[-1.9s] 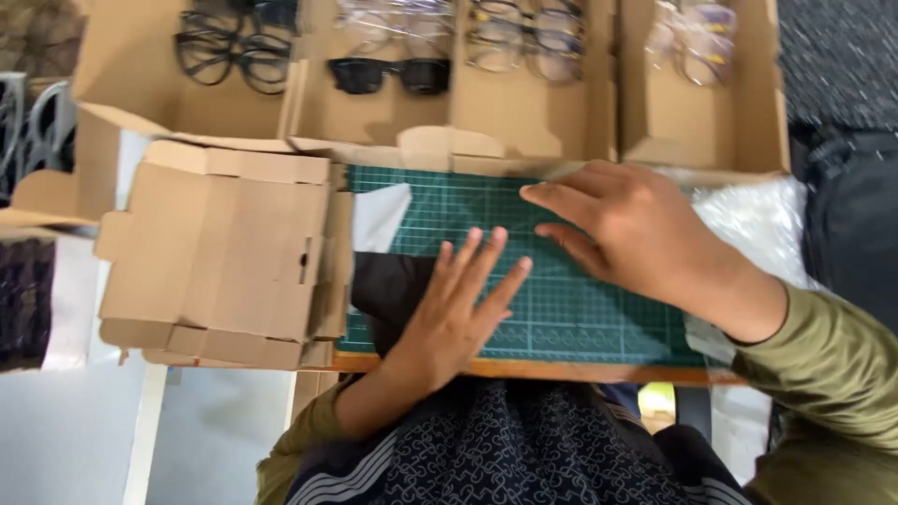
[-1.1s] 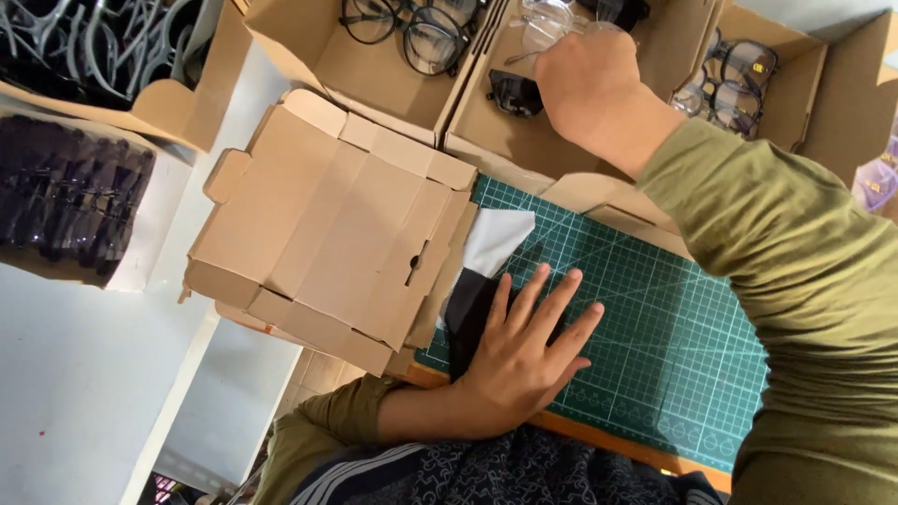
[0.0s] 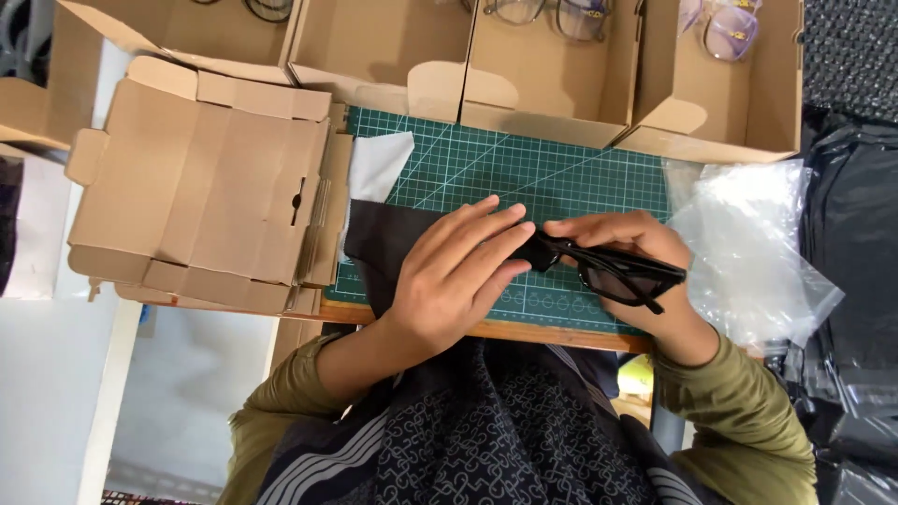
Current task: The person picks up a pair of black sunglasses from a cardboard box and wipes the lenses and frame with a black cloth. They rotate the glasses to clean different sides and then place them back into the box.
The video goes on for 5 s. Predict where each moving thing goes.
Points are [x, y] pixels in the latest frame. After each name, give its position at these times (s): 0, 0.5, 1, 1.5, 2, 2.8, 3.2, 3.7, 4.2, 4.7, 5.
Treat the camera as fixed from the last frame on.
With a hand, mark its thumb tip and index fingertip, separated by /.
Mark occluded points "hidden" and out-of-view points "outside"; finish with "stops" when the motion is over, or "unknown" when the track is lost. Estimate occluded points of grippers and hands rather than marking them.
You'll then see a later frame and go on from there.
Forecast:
black sunglasses: [582, 261] [541, 235] [548, 225] [545, 213] [517, 187] [571, 293] [569, 241] [561, 283] [558, 235] [542, 190] [546, 181]
left hand: [528, 261]/[529, 231] [496, 218]/[510, 207] [476, 209]/[502, 194] [467, 214]/[490, 209] [426, 206]/[447, 199] [472, 228]/[454, 139] [453, 204]/[451, 147] [454, 221]/[450, 148] [461, 211]/[470, 173] [450, 206]/[465, 203] [448, 209]/[467, 206]
right hand: [574, 261]/[582, 245] [633, 214]/[607, 196] [587, 218]/[578, 208] [599, 207]/[576, 198] [624, 219]/[618, 225] [674, 206]/[640, 210] [668, 198]/[625, 224] [661, 230]/[649, 232] [660, 215]/[737, 193] [658, 229]/[650, 216] [651, 213]/[664, 217]

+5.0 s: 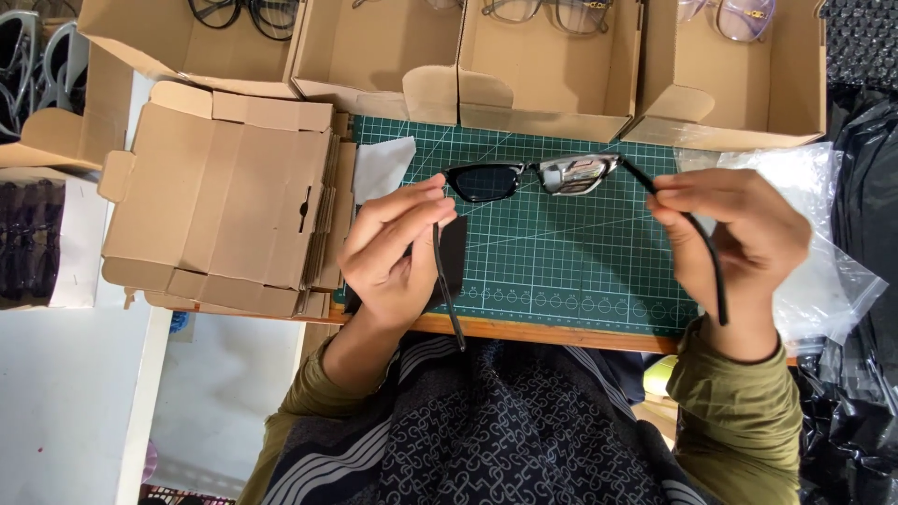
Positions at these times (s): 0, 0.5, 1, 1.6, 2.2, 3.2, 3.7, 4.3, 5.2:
black sunglasses: [532, 175] [537, 176] [533, 176] [557, 198] [560, 206] [511, 201] [540, 198] [523, 202] [528, 194]
left hand: [435, 208]/[450, 204] [447, 215]/[458, 218] [449, 215]/[460, 213] [490, 250]/[487, 240] [525, 303]/[525, 281] [417, 228]/[434, 228] [453, 235]/[458, 239] [430, 235]/[438, 242] [478, 283]/[476, 277]
right hand: [646, 203]/[659, 206] [665, 197]/[675, 193] [661, 186]/[664, 187] [663, 192]/[757, 174] [534, 319]/[527, 300] [634, 263]/[632, 257] [670, 253]/[671, 246] [658, 259]/[663, 255] [667, 239]/[677, 242]

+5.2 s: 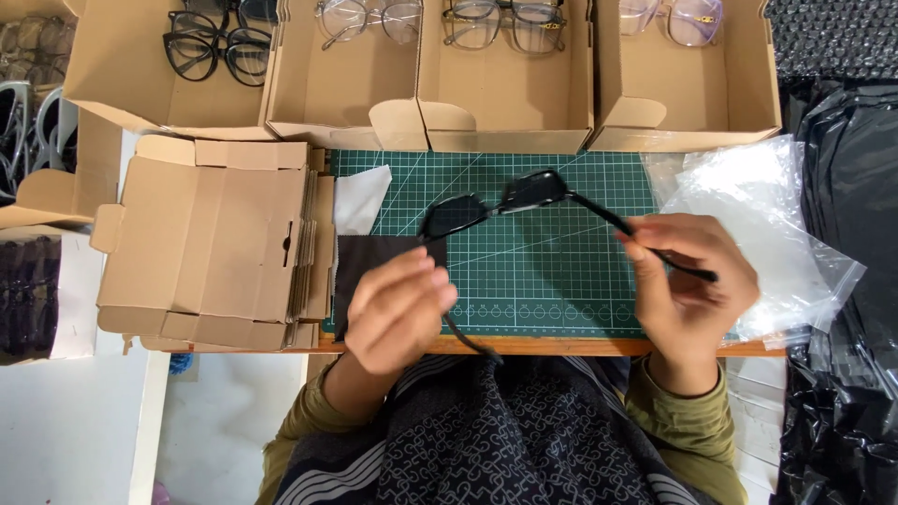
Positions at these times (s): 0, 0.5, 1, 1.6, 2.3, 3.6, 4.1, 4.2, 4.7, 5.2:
black sunglasses: [495, 206] [533, 208] [517, 243] [529, 340] [552, 268] [524, 231] [512, 260] [500, 280] [421, 217] [363, 255]
left hand: [456, 297]/[451, 291] [442, 259]/[439, 258] [436, 264]/[436, 258] [429, 249]/[439, 209] [428, 241]/[438, 213] [535, 334]/[556, 331] [435, 248]/[422, 222] [426, 253]/[404, 230] [350, 234]/[336, 227] [305, 232]/[296, 230]
right hand: [634, 238]/[645, 240] [665, 284]/[674, 285] [660, 261]/[675, 256] [624, 247]/[621, 231] [610, 224]/[605, 218] [571, 298]/[567, 294] [590, 302]/[594, 296] [589, 313]/[601, 295] [508, 210]/[522, 181] [427, 290]/[423, 237]

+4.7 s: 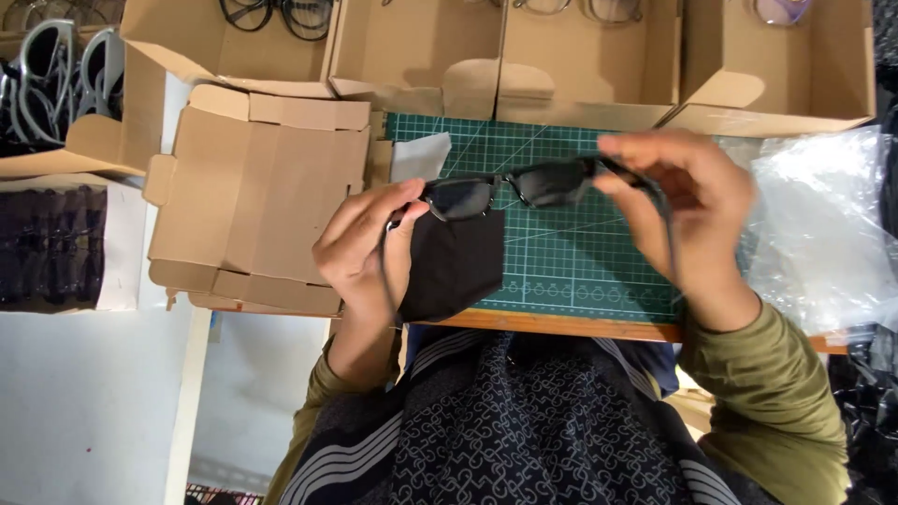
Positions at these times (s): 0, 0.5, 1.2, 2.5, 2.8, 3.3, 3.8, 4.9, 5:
black sunglasses: [504, 188] [443, 224] [486, 171] [586, 243] [626, 248] [671, 257] [640, 248] [626, 248] [621, 249]
black cleaning cloth: [452, 262] [452, 262] [458, 259] [652, 240] [678, 252] [656, 250] [640, 251] [667, 241] [646, 246]
left hand: [425, 202]/[418, 193] [383, 197]/[376, 193] [417, 212]/[396, 207] [508, 266]/[511, 267] [542, 266]/[546, 268] [586, 285]/[591, 287] [557, 287]/[564, 288] [543, 269]/[547, 269] [539, 269]/[543, 270]
right hand: [594, 187]/[618, 157] [490, 266]/[487, 211] [497, 251]/[504, 210] [688, 256]/[696, 181] [702, 266]/[721, 190] [695, 234]/[773, 205] [649, 236]/[750, 177] [674, 237]/[780, 182] [653, 243]/[760, 183]

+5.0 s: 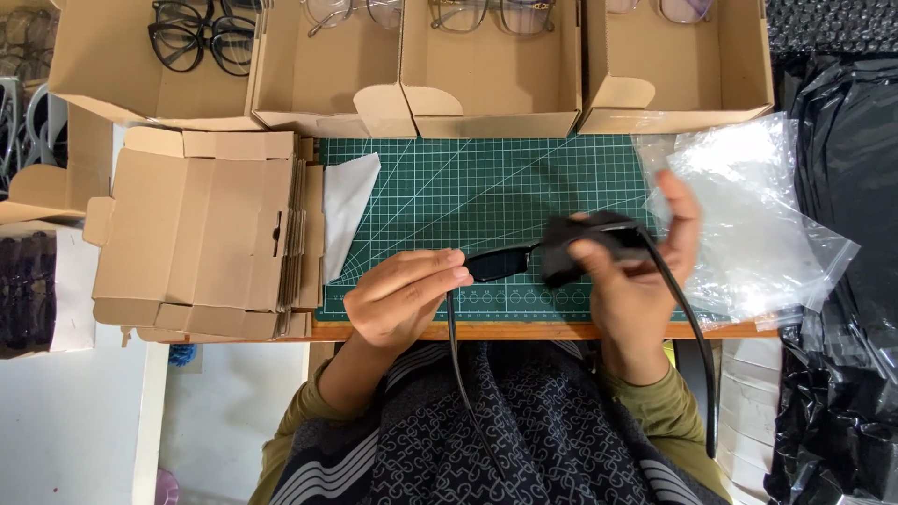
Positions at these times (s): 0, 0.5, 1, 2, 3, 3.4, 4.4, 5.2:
right hand: [579, 242]/[671, 178] [583, 238]/[676, 174] [589, 238]/[668, 178] [579, 237]/[656, 173] [589, 239]/[662, 180] [582, 244]/[648, 186] [588, 241]/[661, 188] [582, 233]/[633, 172]

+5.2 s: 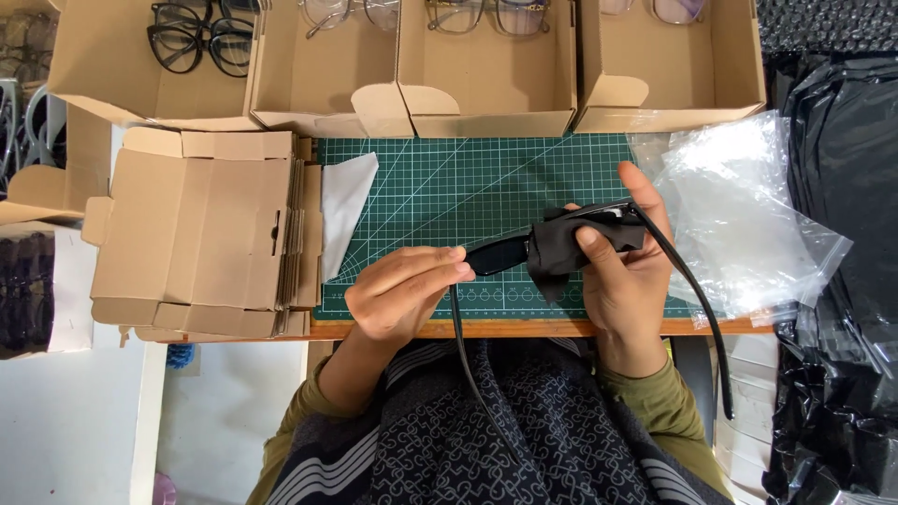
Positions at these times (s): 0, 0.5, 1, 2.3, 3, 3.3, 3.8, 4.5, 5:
black sunglasses: [537, 238] [531, 231] [545, 222] stops
black cleaning cloth: [572, 245] [527, 273] [524, 262] [508, 262] [521, 260] [517, 259] [507, 251] [509, 254] [522, 245]
left hand: [467, 271]/[468, 272] [464, 271]/[467, 271] [483, 278]/[487, 280] [481, 282]/[485, 285] [477, 277]/[482, 280] stops
right hand: [578, 230]/[628, 169] [517, 268]/[565, 181] [496, 244]/[548, 178] [496, 261]/[554, 175] [509, 253]/[589, 166] [496, 257]/[580, 165] [499, 257]/[569, 177] [531, 247]/[598, 196] [519, 245]/[592, 176]

